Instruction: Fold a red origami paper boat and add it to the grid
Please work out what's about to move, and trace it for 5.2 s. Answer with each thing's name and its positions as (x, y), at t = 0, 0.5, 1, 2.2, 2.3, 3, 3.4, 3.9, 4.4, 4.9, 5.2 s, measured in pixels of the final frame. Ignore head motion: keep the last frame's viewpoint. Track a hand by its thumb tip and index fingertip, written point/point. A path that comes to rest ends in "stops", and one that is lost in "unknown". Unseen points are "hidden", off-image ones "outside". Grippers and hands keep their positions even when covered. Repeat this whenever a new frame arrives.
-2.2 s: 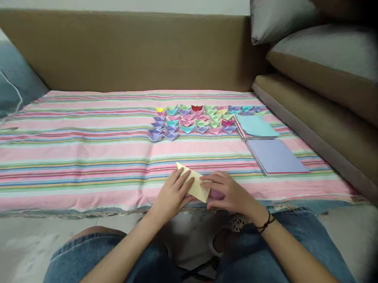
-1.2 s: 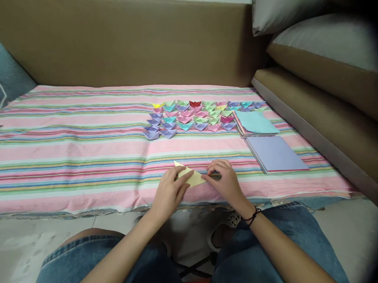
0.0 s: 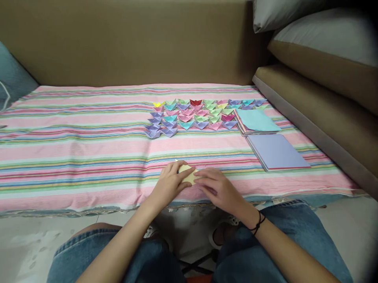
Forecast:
pale yellow origami paper: (189, 175) (189, 176) (191, 175) (188, 166) (191, 168) (194, 167) (195, 169) (202, 163) (209, 167) (200, 160) (193, 157)
left hand: (190, 182)/(196, 169) (190, 183)/(191, 171) (190, 183)/(195, 172) (178, 162)/(182, 165) (182, 163)/(186, 166) (190, 166)/(188, 162) (202, 175)/(202, 163) (198, 176)/(200, 158) (194, 172)/(196, 157) (190, 170)/(186, 167) (191, 169)/(188, 165)
right hand: (202, 184)/(194, 183) (194, 187)/(188, 174) (197, 182)/(191, 169) (213, 168)/(209, 155) (207, 172)/(203, 158) (202, 165)/(197, 165) (200, 166)/(196, 163) (199, 168)/(198, 163) (204, 167)/(201, 162) (204, 162)/(196, 160) (200, 166)/(199, 158)

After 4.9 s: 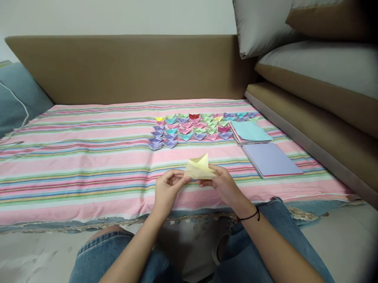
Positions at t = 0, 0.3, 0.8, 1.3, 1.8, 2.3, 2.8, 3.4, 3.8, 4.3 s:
pale yellow origami paper: (199, 168) (193, 166) (194, 174) (192, 187) (194, 181) (190, 178) (194, 188) (197, 188) (198, 189) (198, 196)
left hand: (190, 178)/(187, 175) (192, 177)/(189, 174) (193, 181)/(190, 175) (191, 178)/(190, 179) (194, 184)/(190, 178) (189, 180)/(181, 173) (196, 193)/(200, 173) (199, 194)/(201, 173) (200, 195)/(201, 172) (196, 185)/(194, 172)
right hand: (203, 170)/(196, 169) (199, 174)/(199, 167) (199, 175)/(197, 170) (194, 185)/(194, 173) (195, 180)/(203, 164) (202, 173)/(211, 161) (200, 175)/(206, 164) (201, 175)/(207, 164) (201, 175)/(207, 164) (198, 182)/(202, 167)

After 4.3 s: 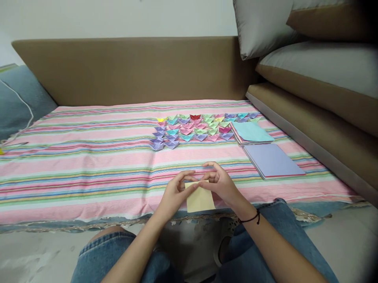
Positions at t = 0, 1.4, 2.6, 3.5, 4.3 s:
pale yellow origami paper: (200, 197) (200, 182) (199, 194) (194, 189) (197, 189)
left hand: (198, 186)/(196, 172) (189, 180)/(178, 173) (194, 183)/(194, 186) (189, 176)/(188, 179) (187, 189)/(192, 188)
right hand: (200, 182)/(204, 167) (201, 182)/(206, 163) (196, 182)/(197, 184) (203, 175)/(203, 177) (205, 189)/(202, 187)

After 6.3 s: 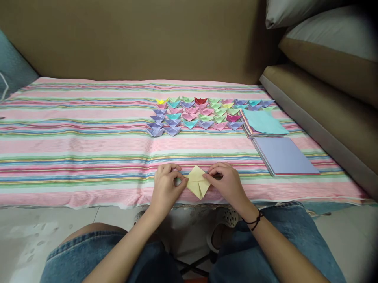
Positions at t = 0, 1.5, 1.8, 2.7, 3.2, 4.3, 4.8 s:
left hand: (186, 177)/(184, 183) (202, 199)/(203, 182) (199, 201)/(200, 181) (188, 182)/(189, 177) (189, 178)/(191, 178) (189, 184)/(191, 175) (189, 183)/(189, 177)
right hand: (205, 174)/(210, 179) (207, 175)/(213, 175) (203, 177)/(211, 174) (207, 180)/(205, 175) (209, 176)/(205, 179) (206, 182)/(202, 173) (208, 182)/(206, 181)

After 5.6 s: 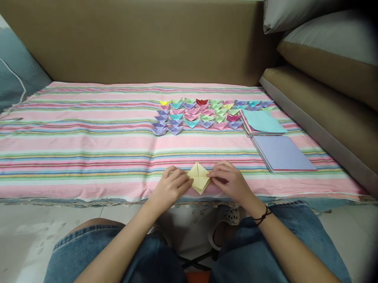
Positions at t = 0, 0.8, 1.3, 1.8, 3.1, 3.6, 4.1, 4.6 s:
pale yellow origami paper: (199, 178) (200, 175) (189, 157) (202, 167) (196, 181) stops
left hand: (189, 184)/(196, 183) (190, 174)/(191, 176) (180, 159)/(176, 162) (179, 158)/(182, 157) (189, 180)/(192, 182) (187, 178)/(185, 180) (187, 177)/(185, 181) (187, 177)/(187, 173)
right hand: (213, 176)/(205, 178) (205, 177)/(209, 155) (215, 155)/(210, 153) (208, 163)/(208, 149) (202, 180)/(201, 183) (202, 174)/(206, 179) (203, 174)/(207, 179) (203, 173)/(199, 170)

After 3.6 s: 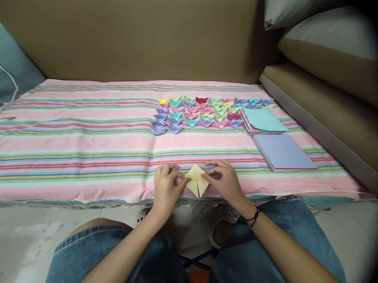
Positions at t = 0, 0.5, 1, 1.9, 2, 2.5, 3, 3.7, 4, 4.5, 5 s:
left hand: (188, 178)/(185, 180) (188, 177)/(185, 181) (187, 177)/(188, 173) (192, 177)/(194, 172) (192, 177)/(194, 173) (189, 177)/(194, 172) (182, 178)/(192, 179) (189, 179)/(190, 180) (189, 174)/(186, 177) (189, 173)/(186, 178) (190, 191)/(198, 181)
right hand: (203, 174)/(206, 179) (204, 173)/(208, 179) (203, 173)/(199, 169) (205, 175)/(200, 169) (208, 175)/(202, 170) (211, 174)/(200, 174) (211, 174)/(199, 174) (204, 182)/(197, 185) (201, 176)/(200, 179) (201, 176)/(193, 172) (201, 175)/(194, 173)

